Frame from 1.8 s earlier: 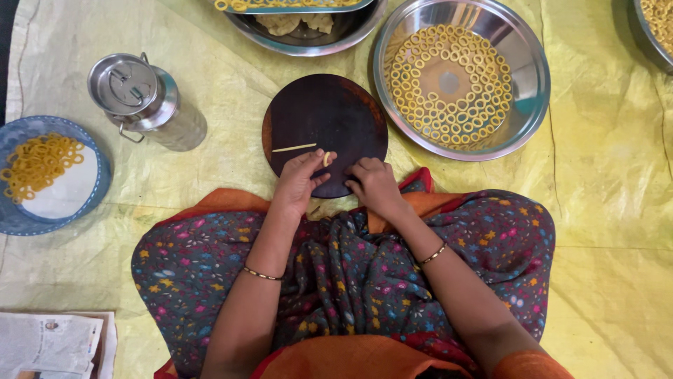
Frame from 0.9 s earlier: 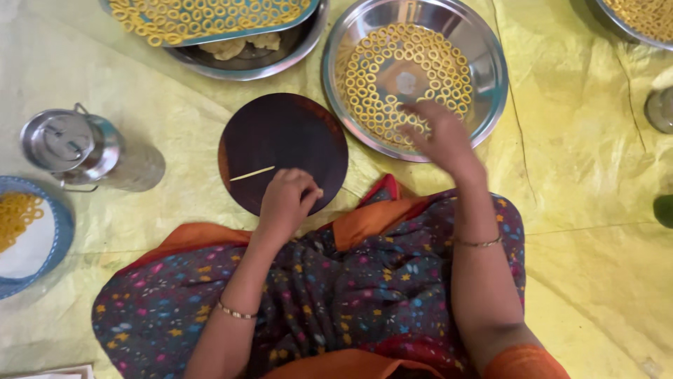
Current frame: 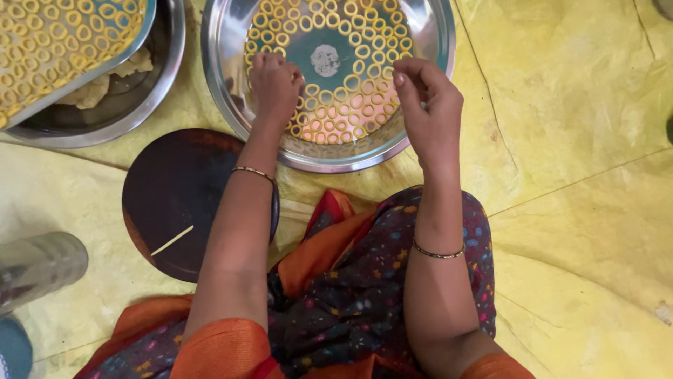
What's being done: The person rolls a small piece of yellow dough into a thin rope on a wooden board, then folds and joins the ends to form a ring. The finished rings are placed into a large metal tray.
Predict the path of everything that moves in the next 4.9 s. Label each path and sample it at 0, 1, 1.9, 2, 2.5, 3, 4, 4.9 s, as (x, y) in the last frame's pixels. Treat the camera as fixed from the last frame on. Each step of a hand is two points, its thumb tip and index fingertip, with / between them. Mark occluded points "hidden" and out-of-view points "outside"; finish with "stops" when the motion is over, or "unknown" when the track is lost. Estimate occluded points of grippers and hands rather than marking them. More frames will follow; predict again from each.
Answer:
thin yellow dough strand: (172, 240) (172, 240) (185, 244) (181, 244) (184, 249) (227, 245) (222, 253) (221, 262)
left hand: (302, 82)/(298, 76) (272, 147)/(276, 136) (121, 276)/(118, 274) (135, 273)/(135, 271) (191, 255)/(205, 238) (185, 273)/(189, 254) (199, 270)/(201, 263) (199, 272)/(204, 268)
right hand: (400, 76)/(399, 66) (378, 81)/(379, 71) (185, 261)/(171, 253) (179, 261)/(171, 259) (178, 268)/(170, 263) (216, 257)/(208, 246) (198, 287)/(181, 281) (194, 303)/(168, 298)

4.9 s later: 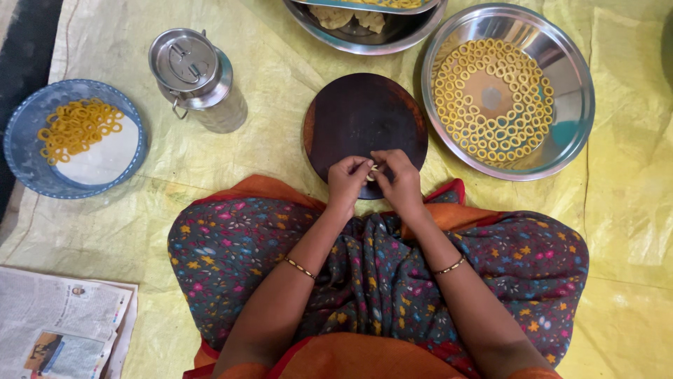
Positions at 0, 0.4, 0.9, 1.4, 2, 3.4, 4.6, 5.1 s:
left hand: (371, 163)/(372, 164) (371, 165)/(367, 158) (374, 168)/(375, 172) (377, 172)/(382, 174) (373, 167)/(377, 165) (373, 170)/(375, 160) (361, 148)/(377, 155) (364, 151)/(378, 158)
right hand: (376, 173)/(376, 155) (375, 171)/(376, 165) (381, 172)/(378, 157) (388, 170)/(382, 154) (404, 167)/(398, 153) (386, 178)/(387, 164) (378, 176)/(378, 154) (378, 181)/(389, 148)

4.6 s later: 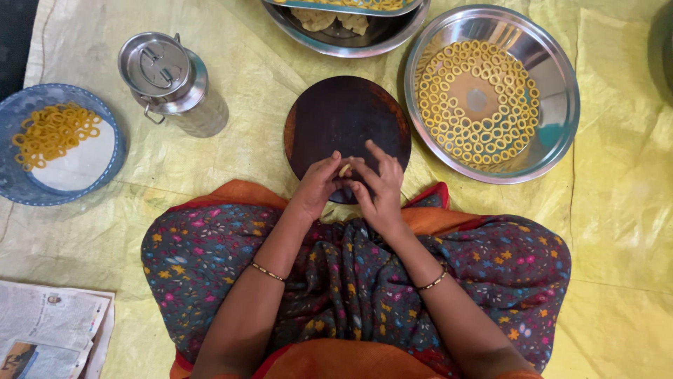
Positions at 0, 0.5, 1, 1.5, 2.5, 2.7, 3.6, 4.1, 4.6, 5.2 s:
left hand: (337, 153)/(354, 160) (340, 156)/(355, 163) (347, 168)/(352, 161) (343, 162)/(352, 164) (347, 164)/(357, 164) (345, 161)/(355, 162) (346, 164)/(353, 159) (349, 174)/(355, 164) (354, 174)/(356, 168) (342, 176)/(342, 165)
right hand: (352, 182)/(352, 160) (352, 187)/(363, 153) (370, 177)/(373, 156) (369, 175)/(366, 160) (360, 179)/(362, 157) (364, 177)/(363, 158) (370, 172)/(365, 160) (369, 173)/(364, 161) (370, 173)/(363, 162) (374, 168)/(368, 159)

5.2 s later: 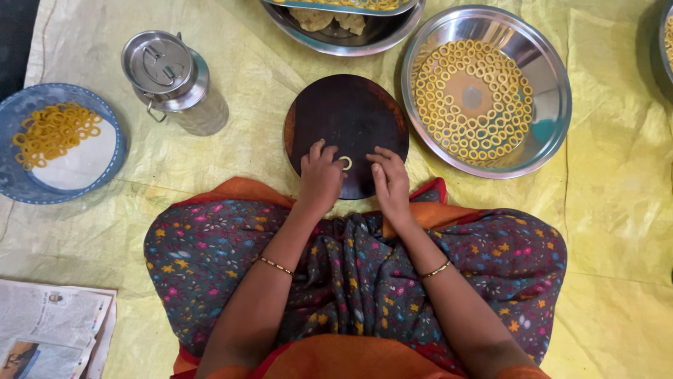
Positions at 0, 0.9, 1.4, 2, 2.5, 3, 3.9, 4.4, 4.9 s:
thin yellow dough strand: (345, 163) (346, 164) (346, 164) (354, 169) (361, 166) (417, 138) (457, 102) hidden hidden
right hand: (376, 164)/(370, 156) (374, 167)/(372, 159) (373, 170)/(372, 161) (368, 176)/(371, 161) (369, 169)/(364, 164) (424, 140)/(427, 137) (457, 98)/(463, 96) (464, 106)/(464, 99) (447, 92)/(453, 76)

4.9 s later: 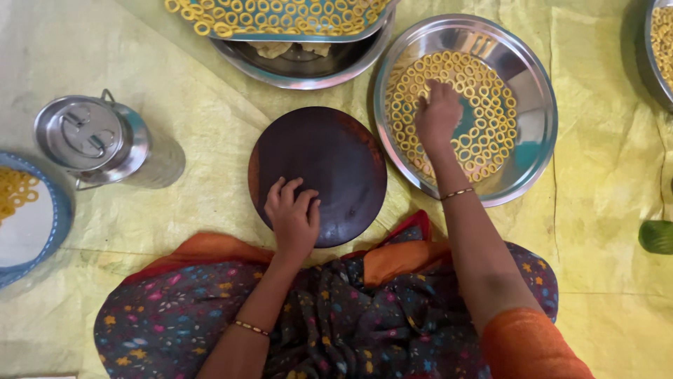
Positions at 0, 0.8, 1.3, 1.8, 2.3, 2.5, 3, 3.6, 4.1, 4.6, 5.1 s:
small piece of yellow dough: hidden hidden hidden hidden (307, 59) (307, 63) (331, 65) (301, 201) hidden hidden hidden
large round steel tray: (465, 111) (465, 111) (465, 111) (465, 111) (465, 111) (465, 111) (465, 111) (465, 111) (463, 123) (482, 118) (489, 117)
left hand: (317, 202)/(314, 195) (335, 204)/(331, 191) (336, 204)/(333, 193) (337, 208)/(335, 196) (337, 212)/(335, 200) (336, 211)/(334, 200) (333, 209)/(331, 198) (293, 180)/(308, 188) (320, 208)/(311, 204) (346, 182)/(332, 148) (359, 220)/(352, 177)
right hand: (421, 101)/(427, 83) (306, 51)/(317, 40) (304, 55)/(311, 45) (299, 68)/(316, 63) (310, 61)/(312, 48) (309, 68)/(315, 54) (326, 57)/(335, 47) (322, 215)/(316, 186) (400, 185)/(413, 178) (426, 181)/(436, 172) (367, 200)/(379, 169)

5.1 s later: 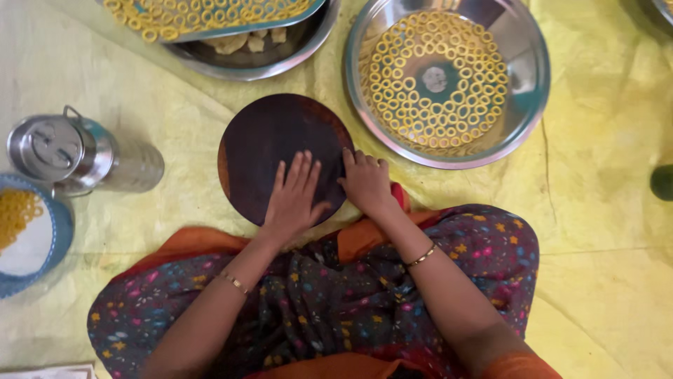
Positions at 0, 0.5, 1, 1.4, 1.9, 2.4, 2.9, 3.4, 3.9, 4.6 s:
small piece of yellow dough: hidden (296, 167) (279, 199) (284, 177) (287, 184) (291, 199) (290, 172) (296, 193) (291, 184) (283, 162)
left hand: (328, 204)/(314, 162) (320, 130)/(295, 91) (333, 200)/(317, 156) (339, 169)/(328, 124) (343, 176)/(327, 133) (349, 214)/(343, 170) (312, 139)/(293, 102) (320, 189)/(296, 151) (304, 187)/(283, 146) (290, 136)/(251, 104)
right hand: (339, 183)/(347, 149) (342, 187)/(347, 151) (344, 176)/(348, 155) (353, 168)/(348, 152) (351, 158)/(350, 147) (350, 157)/(352, 143) (346, 158)/(352, 143) (342, 162)/(348, 145) (339, 168)/(345, 152) (339, 174)/(343, 155)

